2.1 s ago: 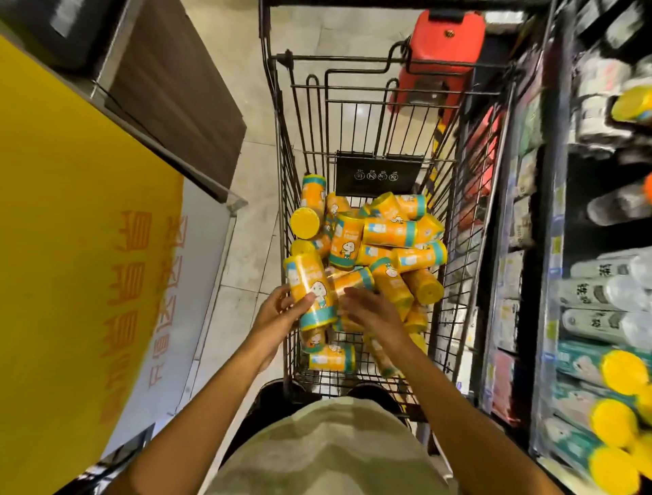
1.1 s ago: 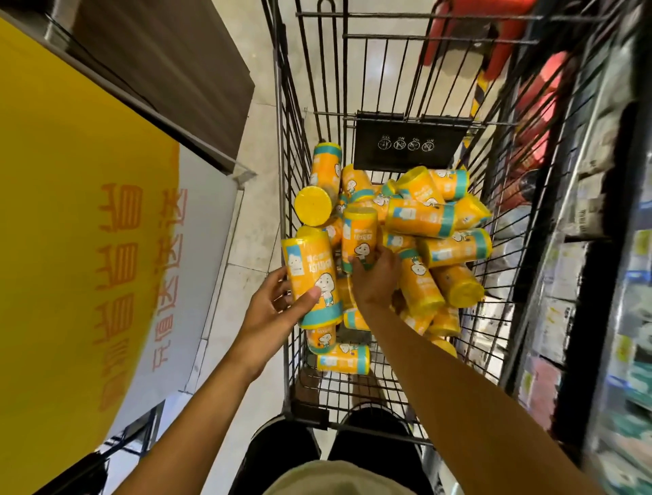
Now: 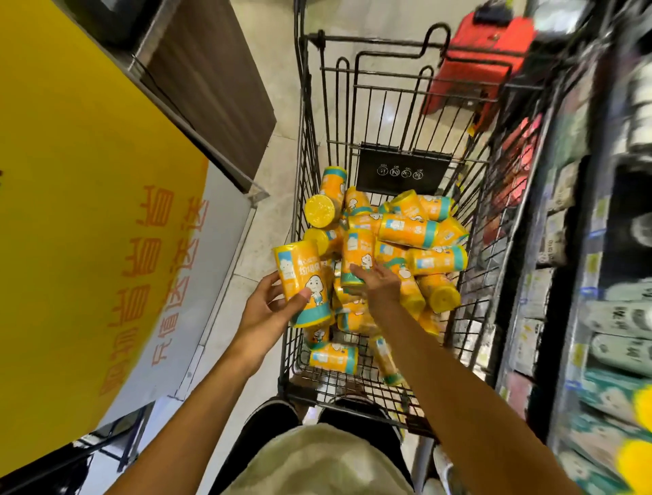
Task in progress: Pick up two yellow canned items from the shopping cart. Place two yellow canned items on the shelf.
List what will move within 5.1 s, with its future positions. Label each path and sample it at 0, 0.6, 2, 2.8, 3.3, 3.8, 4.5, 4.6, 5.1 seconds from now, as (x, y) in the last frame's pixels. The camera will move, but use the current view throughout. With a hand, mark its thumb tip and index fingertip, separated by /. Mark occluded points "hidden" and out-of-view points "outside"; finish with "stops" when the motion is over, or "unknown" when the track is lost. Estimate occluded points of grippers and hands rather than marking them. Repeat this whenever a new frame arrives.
yellow can with teal band: (304, 284) (282, 331) outside hidden hidden hidden hidden hidden hidden
yellow can with teal band: (358, 257) (372, 360) outside hidden hidden hidden hidden hidden hidden
left hand: (307, 290)/(291, 271) (282, 328)/(288, 301) outside unknown
right hand: (347, 270)/(360, 266) (354, 377)/(364, 347) outside unknown

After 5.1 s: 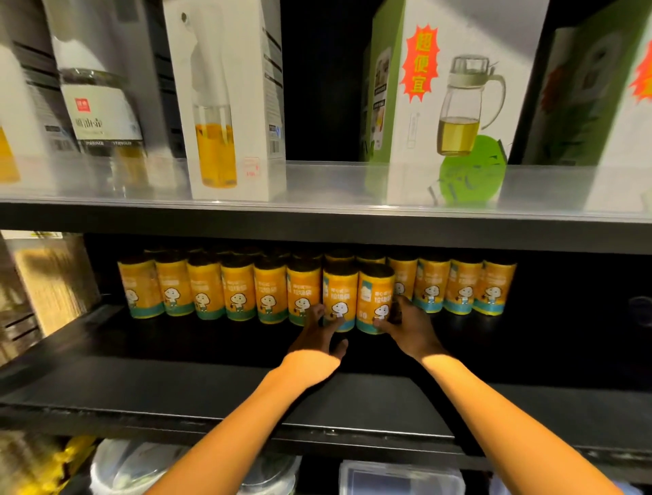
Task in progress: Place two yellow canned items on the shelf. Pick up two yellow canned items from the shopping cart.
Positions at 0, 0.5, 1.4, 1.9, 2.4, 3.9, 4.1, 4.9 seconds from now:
left hand: (346, 339)/(342, 315) (334, 352)/(324, 315) outside unknown
right hand: (374, 324)/(381, 299) (376, 334)/(381, 304) outside outside outside unknown

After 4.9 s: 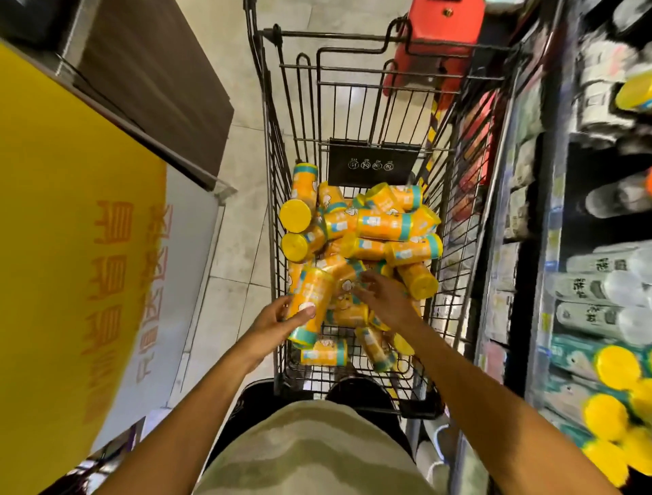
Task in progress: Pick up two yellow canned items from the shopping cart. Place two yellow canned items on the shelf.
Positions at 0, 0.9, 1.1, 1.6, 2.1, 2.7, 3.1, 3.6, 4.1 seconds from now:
yellow can with teal band: (311, 305) (321, 319) (329, 333) (255, 434) outside hidden hidden hidden hidden
yellow can with teal band: (346, 281) (366, 310) (387, 323) (367, 416) outside outside hidden hidden hidden
left hand: (313, 310)/(311, 301) (324, 329)/(311, 307) (327, 337)/(317, 310) (275, 414)/(290, 372) outside/(288, 485) outside unknown
right hand: (350, 288)/(355, 278) (360, 321)/(366, 319) (382, 344)/(381, 333) (333, 450)/(349, 410) outside outside unknown

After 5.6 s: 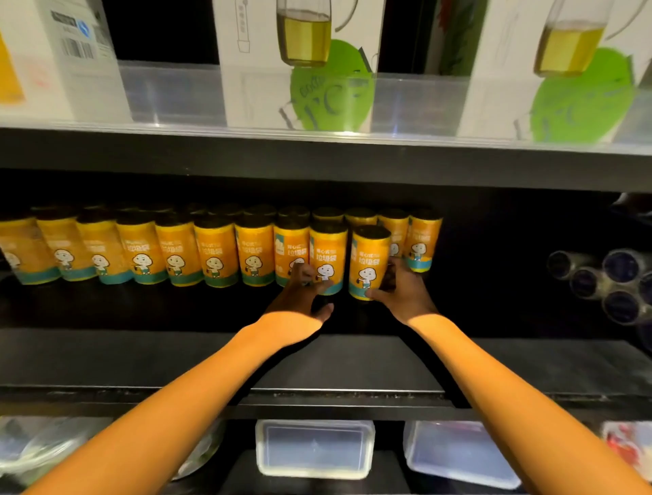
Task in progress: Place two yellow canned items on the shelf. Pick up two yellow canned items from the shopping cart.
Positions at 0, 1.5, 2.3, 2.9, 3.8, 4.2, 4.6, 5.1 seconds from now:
left hand: (332, 304)/(329, 278) outside unknown
right hand: (365, 294)/(379, 260) outside outside outside outside outside outside outside

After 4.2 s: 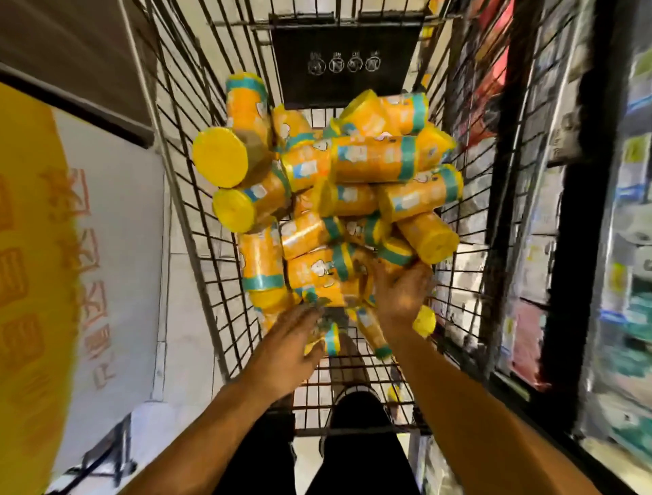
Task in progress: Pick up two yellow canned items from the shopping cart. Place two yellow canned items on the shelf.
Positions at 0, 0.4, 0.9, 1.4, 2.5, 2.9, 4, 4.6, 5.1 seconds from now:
yellow can with teal band: (392, 260) (410, 275) (284, 351) (272, 327) (188, 475) outside outside hidden hidden
yellow can with teal band: (322, 267) (322, 267) (322, 267) (318, 266) (337, 410) outside outside hidden hidden
left hand: (325, 341)/(324, 303) (320, 343)/(325, 309) (293, 369)/(285, 341) (280, 340)/(262, 304) outside/(203, 375) outside outside unknown
right hand: (373, 262)/(414, 265) (378, 280)/(423, 272) (300, 407)/(317, 376) (308, 273)/(337, 242) outside/(337, 418) outside outside unknown

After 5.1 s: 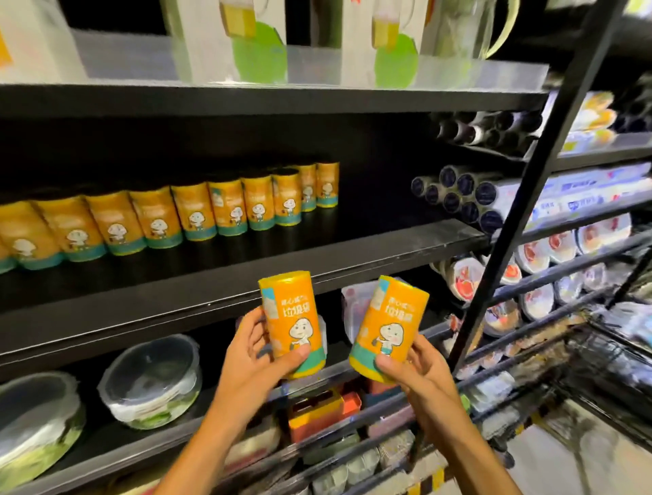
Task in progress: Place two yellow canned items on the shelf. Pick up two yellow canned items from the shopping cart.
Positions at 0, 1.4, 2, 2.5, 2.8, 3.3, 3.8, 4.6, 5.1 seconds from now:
yellow can with teal band: (292, 325) (324, 201) (326, 194) (318, 190) (318, 192) (318, 192) hidden hidden hidden
yellow can with teal band: (389, 329) (356, 196) (351, 190) (339, 188) (341, 189) (341, 189) hidden hidden hidden
left hand: (314, 354)/(280, 310) (333, 219)/(305, 196) (332, 229)/(327, 213) (334, 224)/(326, 207) (331, 231)/(319, 235) (272, 432)/(246, 393) outside outside unknown
right hand: (377, 365)/(381, 333) (355, 218)/(358, 191) (351, 214)/(351, 190) (338, 209)/(339, 196) (352, 218)/(352, 193) (314, 375)/(294, 345) outside outside outside

